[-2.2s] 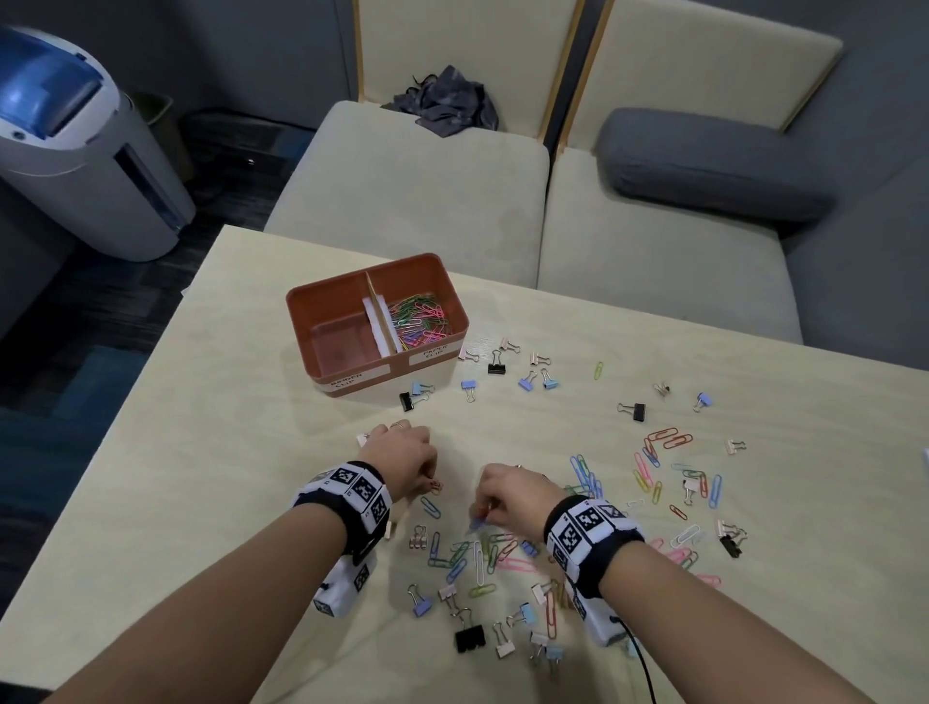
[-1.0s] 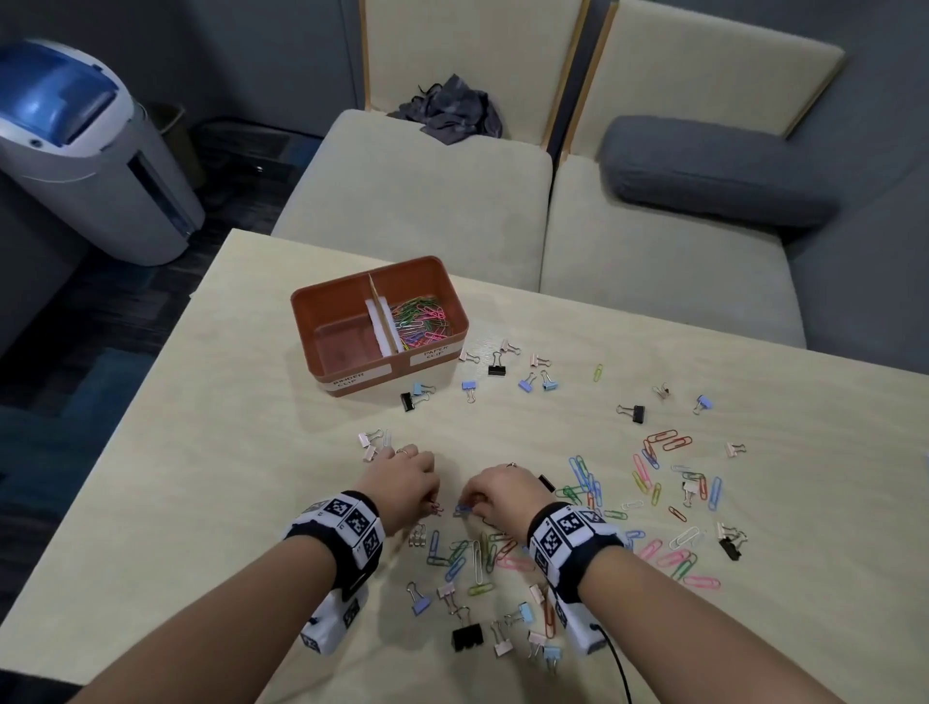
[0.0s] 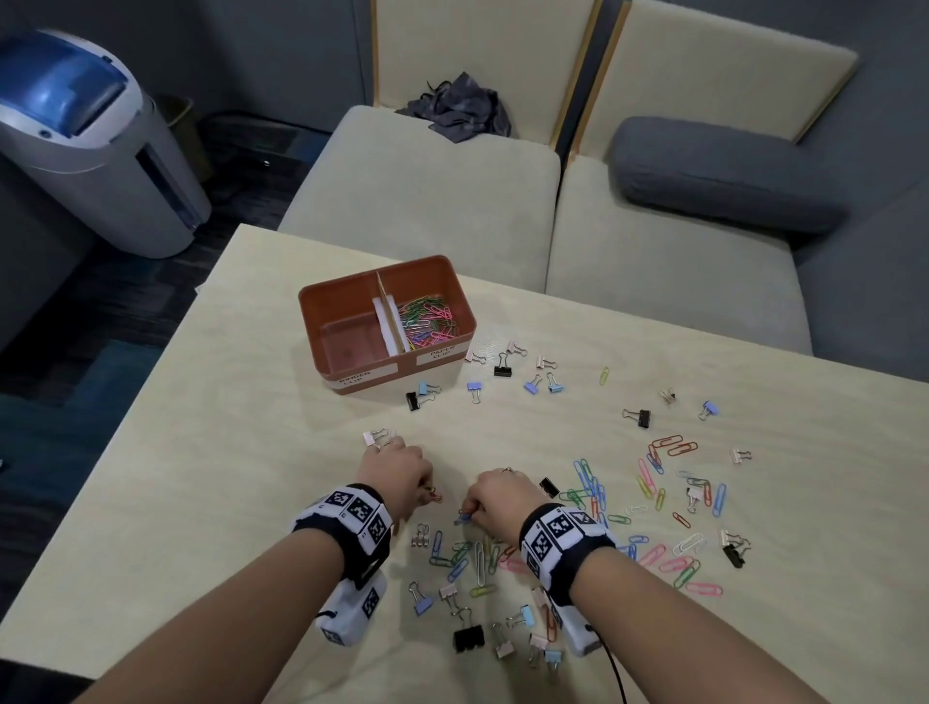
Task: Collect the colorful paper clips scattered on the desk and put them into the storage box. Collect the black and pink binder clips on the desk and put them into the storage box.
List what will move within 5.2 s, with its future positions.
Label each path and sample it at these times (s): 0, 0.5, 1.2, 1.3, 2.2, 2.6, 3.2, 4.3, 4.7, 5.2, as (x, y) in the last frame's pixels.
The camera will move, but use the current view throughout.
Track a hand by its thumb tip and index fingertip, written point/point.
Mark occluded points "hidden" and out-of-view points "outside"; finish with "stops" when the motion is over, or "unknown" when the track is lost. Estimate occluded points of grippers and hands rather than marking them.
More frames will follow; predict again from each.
small bunch of mixed-color paper clips: (434, 495) (431, 470) (438, 316) (441, 301) hidden hidden hidden hidden hidden hidden
small bunch of blue paper clips: (462, 518) (473, 473) hidden hidden hidden hidden hidden hidden hidden hidden
bunch of green and blue paper clips: hidden hidden hidden hidden (455, 566) (455, 566) (475, 546) (412, 454) (436, 497) (440, 546)
left hand: (433, 489)/(424, 481) (431, 463)/(422, 460) (444, 325)/(436, 324) (446, 312)/(436, 309) (441, 526)/(440, 504) (468, 550)/(457, 524) (467, 526)/(465, 523) (405, 441)/(403, 444) (432, 478)/(428, 472) (439, 531)/(435, 521)
right hand: (465, 510)/(464, 507) (479, 471)/(477, 473) (467, 292)/(462, 291) (487, 310)/(481, 314) (506, 549)/(501, 511) (492, 547)/(492, 515) (504, 531)/(496, 531) (509, 501)/(514, 502) (517, 538)/(516, 520) (509, 532)/(516, 532)

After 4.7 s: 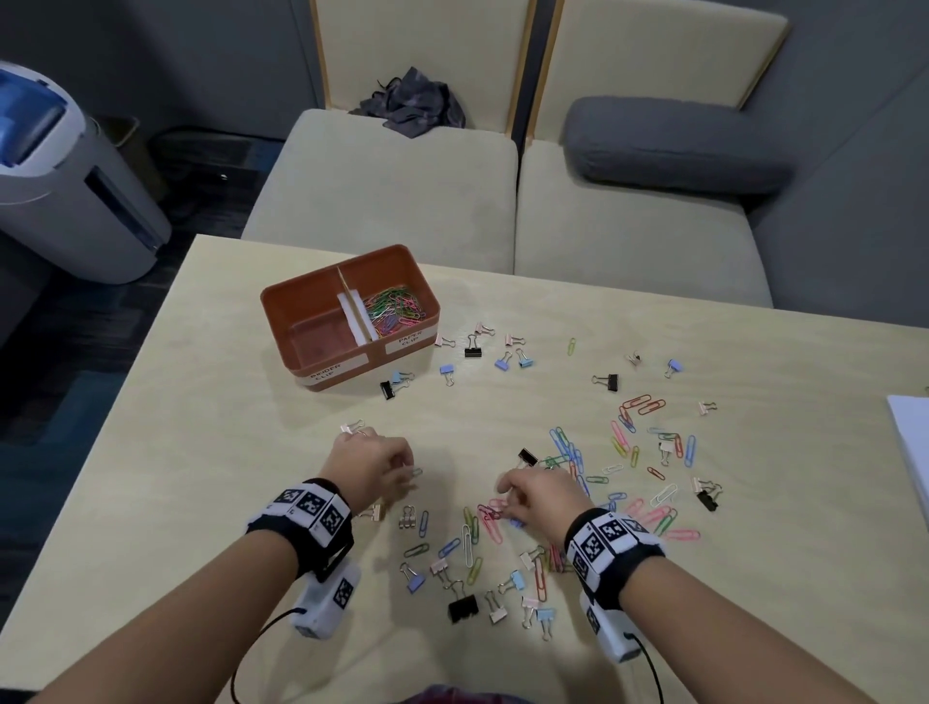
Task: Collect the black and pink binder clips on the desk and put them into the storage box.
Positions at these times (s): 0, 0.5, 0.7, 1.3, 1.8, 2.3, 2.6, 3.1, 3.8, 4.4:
bunch of green and blue paper clips: (414, 473) (422, 519) (410, 494) (418, 501) (406, 472) (404, 474) (399, 471) (398, 457) (433, 518) (435, 519)
bunch of pink and red paper clips: (495, 507) (490, 511) (491, 503) (486, 513) (473, 501) (471, 499) (474, 496) (486, 484) (477, 507) (477, 502)
left hand: (413, 460)/(408, 455) (424, 510)/(421, 502) (410, 480)/(410, 463) (414, 490)/(409, 482) (402, 464)/(402, 456) (399, 463)/(396, 463) (397, 462)/(393, 462) (397, 456)/(394, 458) (428, 515)/(424, 510) (428, 515)/(423, 508)
right hand: (500, 507)/(498, 491) (493, 503)/(499, 502) (492, 495)/(498, 495) (489, 510)/(481, 497) (472, 494)/(477, 496) (467, 491)/(478, 492) (477, 489)/(475, 486) (491, 479)/(483, 478) (476, 503)/(484, 500) (477, 501)/(487, 496)

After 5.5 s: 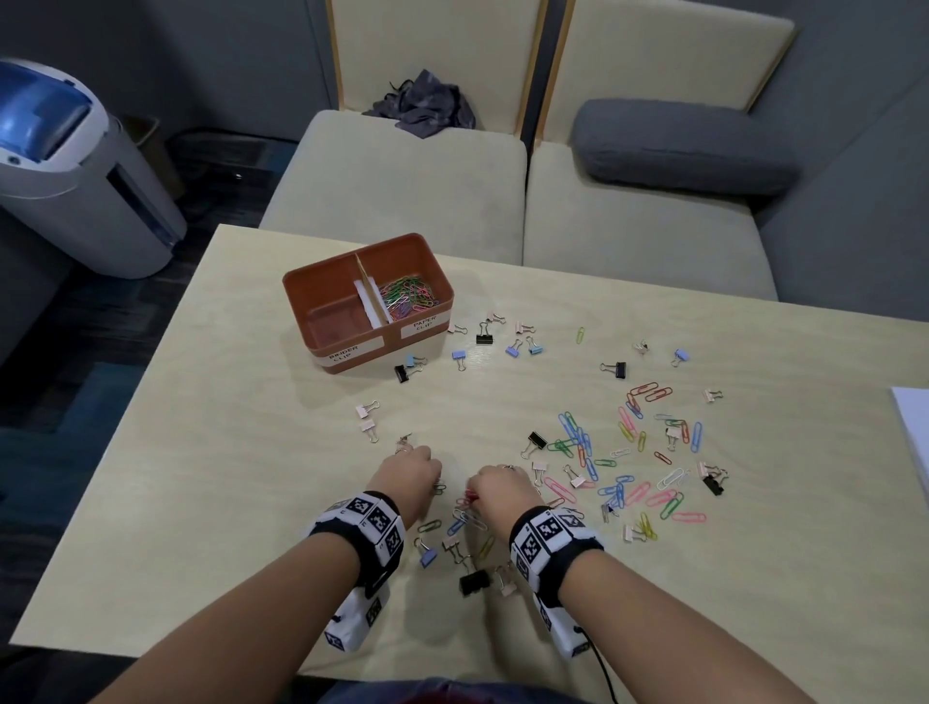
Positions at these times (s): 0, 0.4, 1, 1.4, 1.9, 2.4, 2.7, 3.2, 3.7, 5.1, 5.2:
bunch of green and blue paper clips: (437, 488) (434, 474) (379, 356) (407, 277) (415, 307) hidden hidden hidden hidden hidden hidden
bunch of pink and red paper clips: (469, 499) (481, 482) (416, 261) hidden hidden hidden hidden hidden hidden hidden hidden
bunch of blue and white paper clips: hidden hidden hidden hidden hidden (457, 526) (457, 526) (457, 525) (469, 510) (455, 535) (460, 525)
bunch of green, yellow and blue paper clips: hidden hidden hidden hidden hidden (487, 513) (487, 513) (489, 511) (489, 513) (495, 537) (498, 542)
left hand: (423, 487)/(426, 475) (428, 476)/(425, 466) (392, 359)/(381, 363) (413, 278)/(407, 276) (428, 315)/(428, 292) (434, 524)/(429, 504) (422, 521)/(423, 521) (452, 509)/(454, 492) (460, 504)/(462, 500) (439, 509)/(457, 521) (437, 507)/(460, 520)
right hand: (473, 492)/(476, 489) (473, 491)/(484, 490) (414, 271)/(415, 268) (437, 265)/(433, 263) (499, 432)/(490, 423) (516, 506)/(498, 503) (513, 503)/(501, 509) (502, 504)/(495, 497) (494, 501)/(492, 505) (507, 532)/(499, 530) (509, 535)/(501, 533)

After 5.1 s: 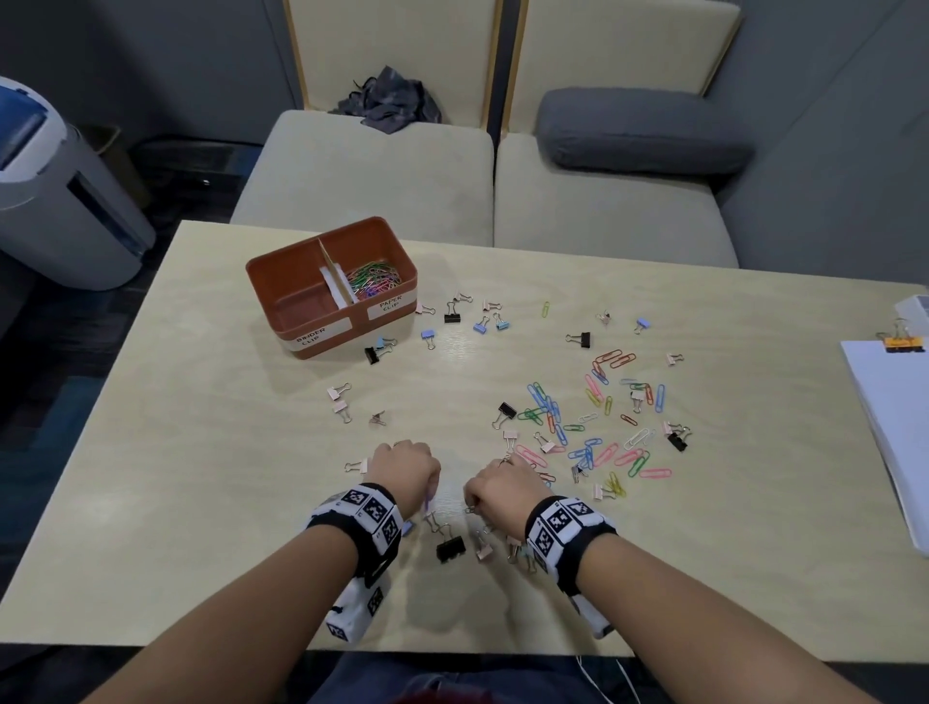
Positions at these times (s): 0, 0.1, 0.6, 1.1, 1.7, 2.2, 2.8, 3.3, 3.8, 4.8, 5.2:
bunch of blue and white paper clips: (430, 505) (433, 496) (429, 482) (411, 476) (366, 446) (331, 516) (333, 535) (343, 530) (401, 468) (530, 403) (520, 398)
bunch of green, yellow and blue paper clips: (469, 505) (472, 509) (478, 486) (445, 479) (419, 493) (419, 489) (421, 487) (424, 487) (512, 441) (552, 402) (552, 402)
left hand: (412, 482)/(430, 491) (410, 479)/(433, 490) (416, 470)/(418, 466) (403, 476)/(404, 463) (361, 438)/(364, 440) (331, 515)/(328, 507) (327, 540)/(320, 539) (337, 527)/(331, 526) (389, 473)/(386, 474) (525, 396)/(522, 394) (516, 389)/(511, 386)
right hand: (480, 499)/(473, 499) (482, 501)/(475, 501) (484, 481)/(482, 487) (444, 482)/(443, 468) (429, 480)/(426, 488) (428, 484)/(431, 492) (434, 478)/(429, 484) (440, 482)/(432, 485) (521, 446)/(514, 446) (559, 394)/(559, 407) (557, 397)/(553, 400)

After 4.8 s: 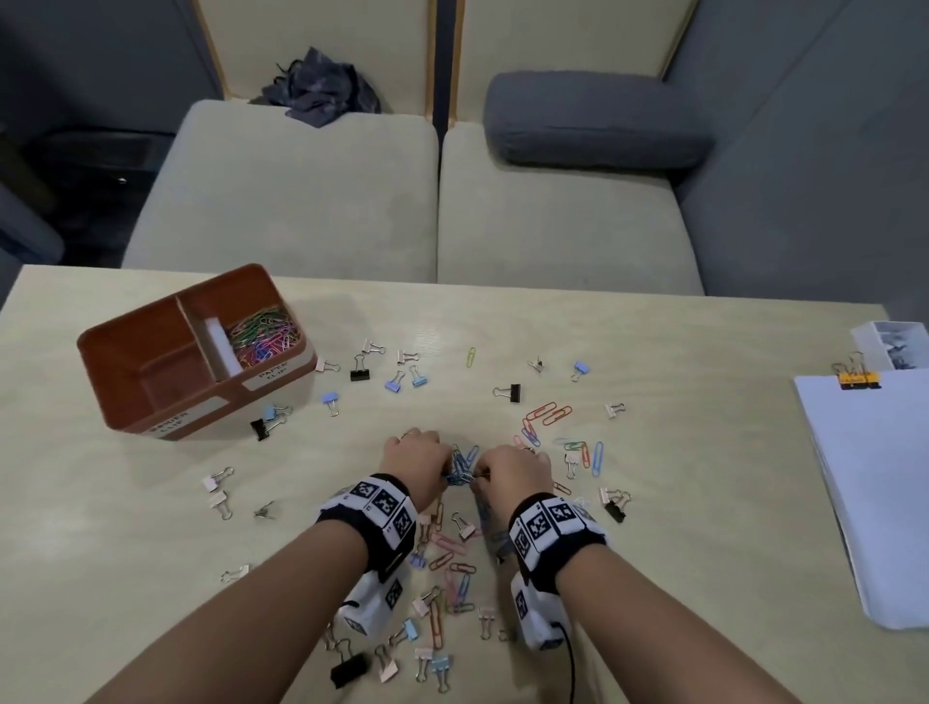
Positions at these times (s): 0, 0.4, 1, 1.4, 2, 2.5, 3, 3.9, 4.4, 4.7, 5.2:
bunch of blue and white paper clips: (451, 473) (439, 468) (425, 448) (412, 440) (440, 420) (431, 423) (413, 425) (454, 454) (448, 454) (414, 435) (242, 326)
bunch of green, yellow and blue paper clips: (472, 478) (471, 478) (466, 489) (458, 458) (467, 459) (465, 448) (451, 441) (485, 438) (500, 437) (469, 427) (343, 362)
left hand: (443, 468)/(442, 462) (432, 461)/(429, 453) (413, 447)/(416, 443) (400, 441)/(402, 438) (435, 421)/(433, 414) (425, 418)/(421, 415) (405, 419)/(403, 415) (445, 450)/(441, 444) (440, 454)/(429, 450) (405, 432)/(404, 434) (241, 338)/(234, 329)
right hand: (480, 468)/(480, 482) (477, 473)/(474, 473) (473, 478)/(468, 479) (461, 468)/(460, 466) (471, 454)/(467, 451) (468, 444)/(465, 443) (455, 443)/(456, 438) (492, 437)/(488, 440) (503, 437)/(498, 437) (472, 427)/(468, 427) (341, 366)/(342, 366)

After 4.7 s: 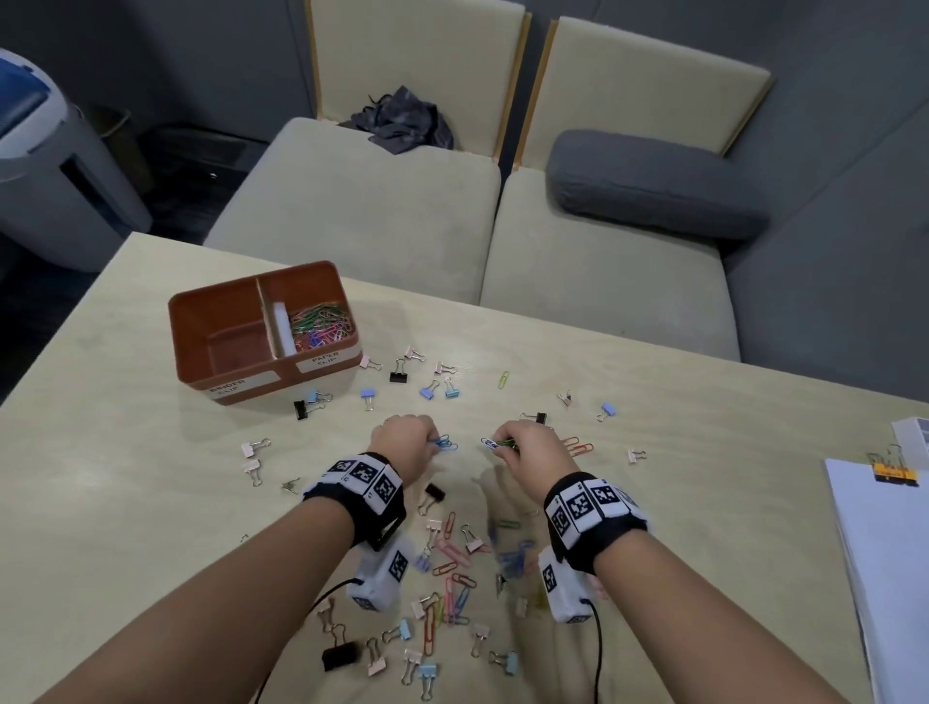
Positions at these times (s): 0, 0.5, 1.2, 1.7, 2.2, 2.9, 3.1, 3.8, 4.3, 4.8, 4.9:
bunch of blue and white paper clips: (443, 443) (313, 314) hidden hidden hidden hidden hidden hidden hidden hidden hidden
bunch of green, yellow and blue paper clips: (496, 444) (394, 361) hidden hidden hidden hidden hidden hidden hidden hidden hidden
small bunch of pink paper clips: hidden hidden hidden (451, 563) (457, 557) (452, 541) (454, 536) (464, 535) (461, 531) (452, 589) (450, 586)
small bunch of blue and pink paper clips: hidden hidden hidden (495, 541) (495, 533) (498, 533) (491, 538) (508, 531) (507, 526) (515, 530) (527, 537)
left hand: (435, 438)/(433, 440) (310, 324)/(306, 315) (287, 351)/(294, 343) (432, 541)/(436, 517) (459, 553)/(452, 519) (448, 528)/(446, 525) (446, 522)/(445, 521) (459, 523)/(456, 521) (460, 521)/(460, 517) (458, 584)/(455, 574) (458, 575)/(456, 564)
right hand: (499, 444)/(495, 444) (392, 364)/(392, 365) (340, 336)/(341, 331) (496, 565)/(494, 544) (497, 529)/(496, 522) (509, 526)/(500, 522) (499, 532)/(493, 532) (513, 530)/(512, 533) (509, 519)/(509, 520) (516, 523)/(512, 524) (529, 532)/(522, 530)

